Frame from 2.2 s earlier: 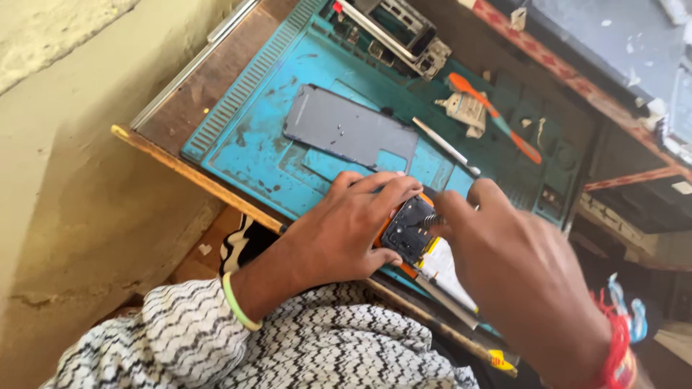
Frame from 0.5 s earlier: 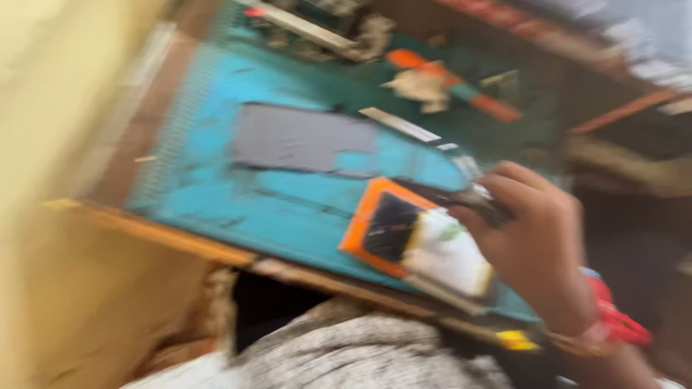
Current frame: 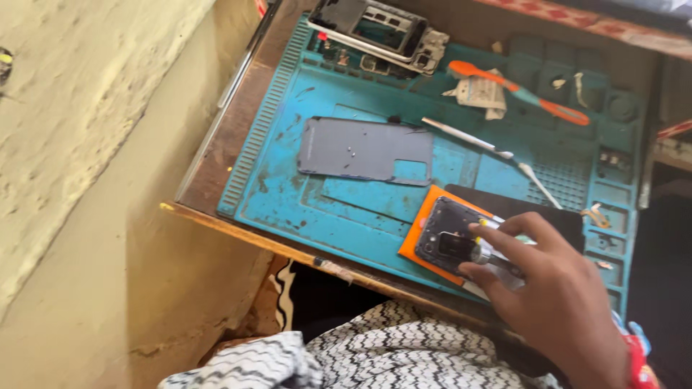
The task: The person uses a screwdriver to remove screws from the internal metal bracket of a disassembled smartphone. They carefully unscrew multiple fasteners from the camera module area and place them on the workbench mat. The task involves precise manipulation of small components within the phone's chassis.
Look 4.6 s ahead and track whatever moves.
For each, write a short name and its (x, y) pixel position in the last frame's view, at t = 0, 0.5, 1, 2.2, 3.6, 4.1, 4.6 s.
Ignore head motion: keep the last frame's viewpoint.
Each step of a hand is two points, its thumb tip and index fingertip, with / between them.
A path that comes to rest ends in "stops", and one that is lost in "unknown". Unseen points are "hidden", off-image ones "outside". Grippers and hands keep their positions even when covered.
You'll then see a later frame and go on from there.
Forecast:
silver precision screwdriver: (495, 259) (467, 275) (460, 273) (454, 269) (474, 294) (473, 288) (468, 239)
left hand: outside/(465, 373) (410, 270)/(411, 228) (409, 281)/(412, 236) (399, 273)/(408, 251) (401, 273)/(408, 256) (401, 278)/(404, 259) (397, 272)/(404, 255)
right hand: (462, 273)/(474, 231) (453, 278)/(460, 248) (445, 280)/(456, 254) (440, 274)/(444, 252) (489, 306)/(451, 258) (466, 287)/(453, 268) (437, 262)/(473, 258)

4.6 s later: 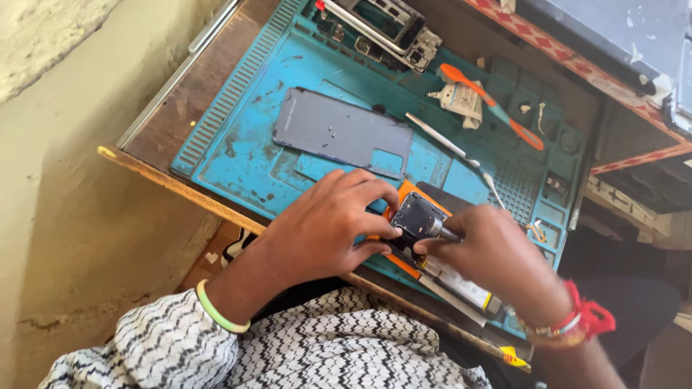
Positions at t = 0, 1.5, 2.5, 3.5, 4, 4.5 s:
silver precision screwdriver: (443, 231) (435, 220) (434, 219) (449, 207) (466, 170) (380, 125)
left hand: (381, 253)/(391, 237) (375, 256)/(389, 235) (376, 256)/(388, 243) (378, 263)/(395, 239) (298, 163)/(299, 152) (257, 146)/(230, 122)
right hand: (413, 249)/(444, 250) (416, 246)/(437, 237) (411, 247)/(437, 242) (422, 235)/(449, 236) (491, 123)/(430, 168) (362, 123)/(355, 125)

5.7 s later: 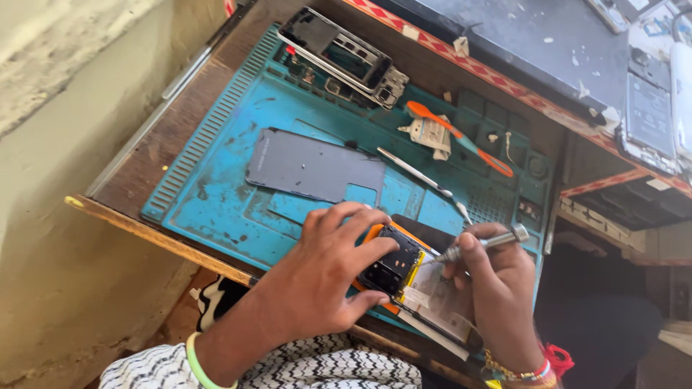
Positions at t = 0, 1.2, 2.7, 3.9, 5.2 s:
silver precision screwdriver: (478, 245) (453, 241) (438, 260) (433, 258) (435, 248)
left hand: (383, 304)/(392, 246) (375, 299)/(390, 234) (379, 302)/(382, 214) (374, 298)/(383, 226) (373, 298)/(374, 218)
right hand: (466, 238)/(460, 244) (437, 257)/(465, 205) (443, 263)/(458, 251) (443, 267)/(443, 253) (432, 257)/(450, 244)

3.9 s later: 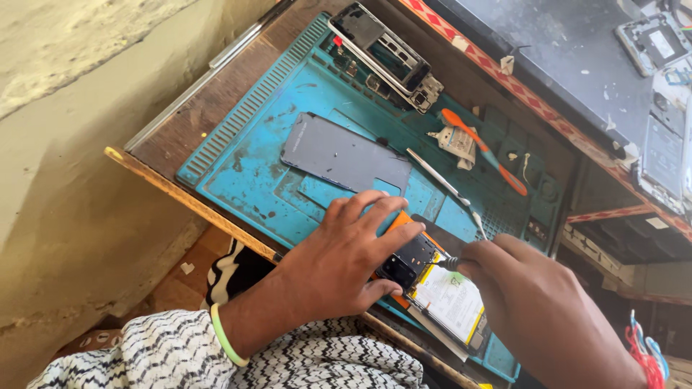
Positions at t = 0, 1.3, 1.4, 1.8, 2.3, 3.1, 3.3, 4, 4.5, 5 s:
silver precision screwdriver: (456, 265) (462, 255) (451, 260) (460, 254) (481, 272) (394, 160) (448, 183) (573, 382) (555, 362) (560, 363)
left hand: (394, 295)/(418, 226) (394, 294)/(411, 216) (393, 294)/(408, 217) (391, 298)/(409, 217) (402, 309)/(413, 223) (321, 214)/(303, 162) (355, 217)/(329, 166) (394, 254)/(396, 206) (394, 260)/(395, 207) (394, 262)/(394, 209)
right hand: (467, 275)/(466, 261) (459, 263)/(477, 254) (453, 262)/(480, 263) (449, 258)/(472, 259) (446, 267)/(455, 265) (378, 160)/(367, 151) (436, 182)/(420, 173) (565, 380)/(553, 368) (554, 354)/(543, 346) (557, 351)/(545, 345)

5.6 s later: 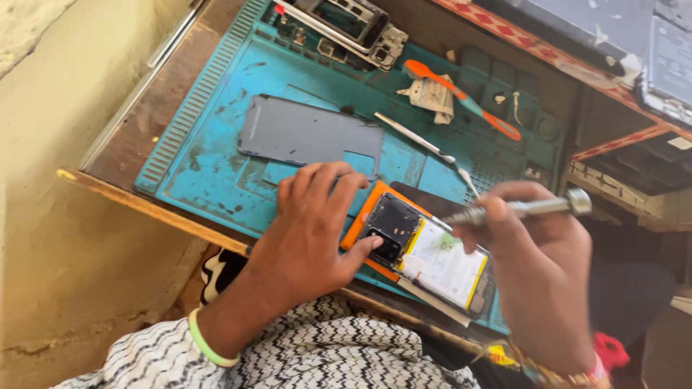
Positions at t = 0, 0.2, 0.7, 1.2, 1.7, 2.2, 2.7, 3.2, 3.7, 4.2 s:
silver precision screwdriver: (510, 211) (459, 183) (453, 181) (451, 187) (453, 189) (457, 193) stops
left hand: (376, 243)/(365, 180) (378, 248)/(369, 180) (377, 249)/(367, 183) (377, 251)/(362, 177) (376, 248)/(383, 201) (379, 248)/(365, 167) (377, 251)/(366, 175) (374, 243)/(376, 196) (374, 245)/(362, 195) (374, 246)/(360, 195)
right hand: (495, 206)/(482, 207) (443, 175)/(438, 179) (439, 174)/(436, 178) (435, 180)/(434, 182) (441, 180)/(439, 183) (439, 185)/(440, 185) (434, 185)/(436, 186) (442, 187)/(443, 187) (434, 188)/(437, 187) (427, 191)/(434, 190)

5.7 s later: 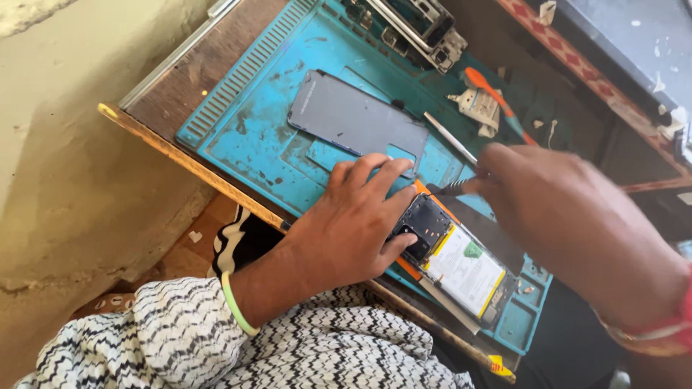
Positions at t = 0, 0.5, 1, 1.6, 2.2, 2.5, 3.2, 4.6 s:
silver precision screwdriver: (463, 187) (460, 186) (450, 183) (524, 167) (444, 170) stops
left hand: (407, 245)/(409, 194) (411, 250)/(413, 194) (410, 251)/(412, 192) (410, 253)/(412, 191) (413, 256)/(412, 203) (412, 255)/(412, 201) (411, 257)/(408, 205) (407, 253)/(414, 216)
right hand: (476, 188)/(481, 175) (469, 188)/(481, 184) (458, 183)/(474, 176) (522, 164)/(520, 159) (434, 210)/(431, 194) (435, 200)/(430, 191) (432, 212)/(436, 212) (530, 140)/(525, 141)

